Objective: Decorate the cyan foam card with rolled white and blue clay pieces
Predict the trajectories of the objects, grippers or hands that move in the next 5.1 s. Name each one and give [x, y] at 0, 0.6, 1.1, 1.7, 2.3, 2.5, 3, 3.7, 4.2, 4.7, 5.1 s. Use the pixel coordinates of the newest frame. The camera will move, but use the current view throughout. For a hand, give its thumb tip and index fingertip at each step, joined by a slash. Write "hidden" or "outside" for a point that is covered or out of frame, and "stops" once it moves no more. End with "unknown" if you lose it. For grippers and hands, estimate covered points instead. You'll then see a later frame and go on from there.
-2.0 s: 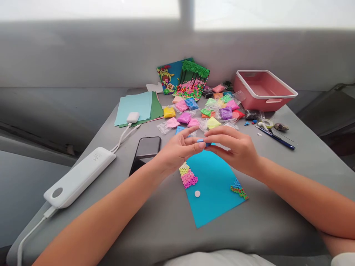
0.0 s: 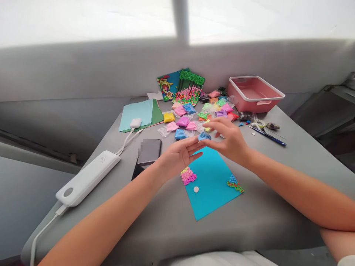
blue clay lump: [204, 137] [200, 149] [204, 155] [198, 153] [201, 145] [201, 153] [199, 157] [202, 160] [203, 153] [195, 153] [192, 157]
left hand: [198, 139]/[203, 139] [197, 152]/[198, 151] [205, 159]/[207, 152] [201, 152]/[201, 153] [199, 147]/[202, 149] [200, 150]/[205, 152] [206, 160]/[206, 160] [209, 162]/[212, 162] [198, 149]/[202, 162] [193, 144]/[199, 155] [197, 148]/[199, 158]
right hand: [203, 139]/[203, 125] [208, 148]/[202, 141] [204, 157]/[200, 149] [213, 136]/[214, 133] [213, 148]/[203, 140] [207, 158]/[198, 154] [207, 163]/[200, 160] [209, 161]/[199, 158] [205, 162]/[198, 149] [213, 162]/[201, 146] [216, 152]/[206, 141]

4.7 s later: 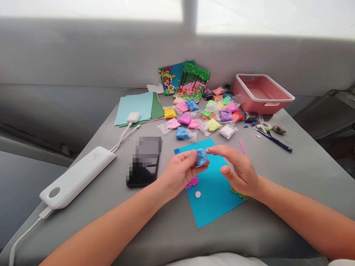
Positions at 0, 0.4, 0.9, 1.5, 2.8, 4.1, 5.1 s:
blue clay lump: [201, 157] [197, 161] [203, 160] [199, 159] [194, 165] [201, 146] [203, 154]
left hand: [200, 148]/[205, 159] [204, 153]/[205, 162] [206, 157]/[208, 157] [202, 158]/[205, 163] [199, 150]/[202, 165] [205, 158]/[207, 143] [200, 153]/[210, 148]
right hand: [223, 169]/[209, 150] [225, 157]/[213, 144] [226, 156]/[213, 146] [227, 151]/[215, 143] [215, 172]/[207, 152] [226, 157]/[213, 148] [223, 158]/[214, 148]

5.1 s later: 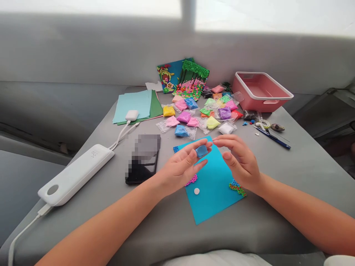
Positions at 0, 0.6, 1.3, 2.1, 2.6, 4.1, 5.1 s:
blue clay lump: [202, 151] [215, 157] [209, 152] [210, 156] [214, 165] [201, 160] [214, 155]
left hand: [199, 150]/[209, 145] [203, 153]/[211, 146] [209, 155]/[215, 159] [189, 140]/[213, 147] [210, 161]/[215, 166] [205, 153]/[204, 145] [187, 141]/[211, 142]
right hand: [222, 155]/[213, 144] [219, 157]/[211, 154] [215, 180]/[202, 146] [217, 158]/[205, 150] [216, 180]/[203, 146] [215, 157]/[211, 135] [221, 157]/[210, 145]

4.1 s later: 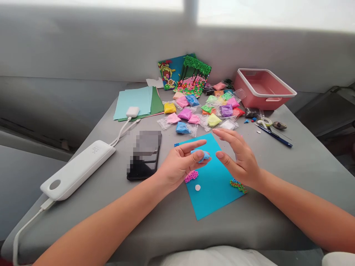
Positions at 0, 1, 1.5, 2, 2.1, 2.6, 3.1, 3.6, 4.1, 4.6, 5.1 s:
blue clay lump: [203, 156] [216, 152] [205, 156] [197, 160] [195, 161] hidden hidden hidden hidden hidden [181, 134]
clear bag of blue clay: [183, 128] [183, 128] [183, 128] [183, 128] [183, 128] [183, 128] [194, 136] [196, 135] [199, 140] [202, 145] [205, 111]
left hand: [207, 149]/[206, 141] [189, 137]/[213, 139] [176, 126]/[217, 135] unknown
right hand: [217, 153]/[214, 132] [223, 153]/[212, 141] [197, 205]/[184, 167] [191, 203]/[185, 159] [195, 187]/[193, 146] [197, 138]/[199, 132] [204, 121]/[196, 126] [209, 111]/[202, 115] [201, 126]/[203, 130] [199, 130]/[200, 134] [219, 104]/[216, 101]

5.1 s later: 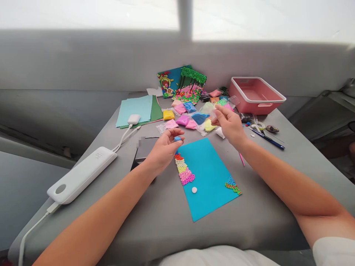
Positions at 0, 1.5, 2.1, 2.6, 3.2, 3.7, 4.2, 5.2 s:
blue clay lump: [177, 139] [195, 156] [196, 164] [191, 164] [201, 160] [208, 157] hidden hidden
left hand: [186, 140]/[182, 133] [198, 154]/[196, 150] [198, 164]/[198, 160] [195, 160]/[197, 160] [172, 145]/[205, 160] [174, 146]/[213, 161] [169, 144]/[206, 151] [162, 144]/[207, 153]
right hand: [212, 111]/[210, 108] [194, 156]/[193, 149] [206, 161]/[194, 151] [208, 161]/[198, 154] [200, 165]/[194, 154] [212, 155]/[199, 149] [198, 181]/[187, 155] [187, 199]/[177, 169]

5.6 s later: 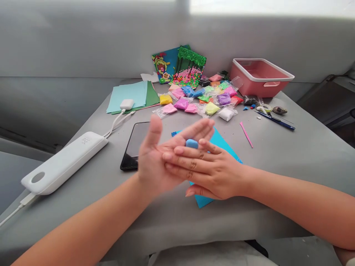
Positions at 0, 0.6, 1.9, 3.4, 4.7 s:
blue clay lump: [192, 143] [200, 143] [203, 140] [197, 144] [194, 138]
left hand: [156, 108]/[207, 118] [168, 116]/[218, 129] [205, 140]/[200, 125] [211, 143]/[205, 140] [199, 130]/[199, 129]
right hand: [188, 189]/[169, 161] [199, 159]/[186, 138] [202, 146]/[199, 137] [203, 151]/[197, 145] [220, 120]/[210, 126]

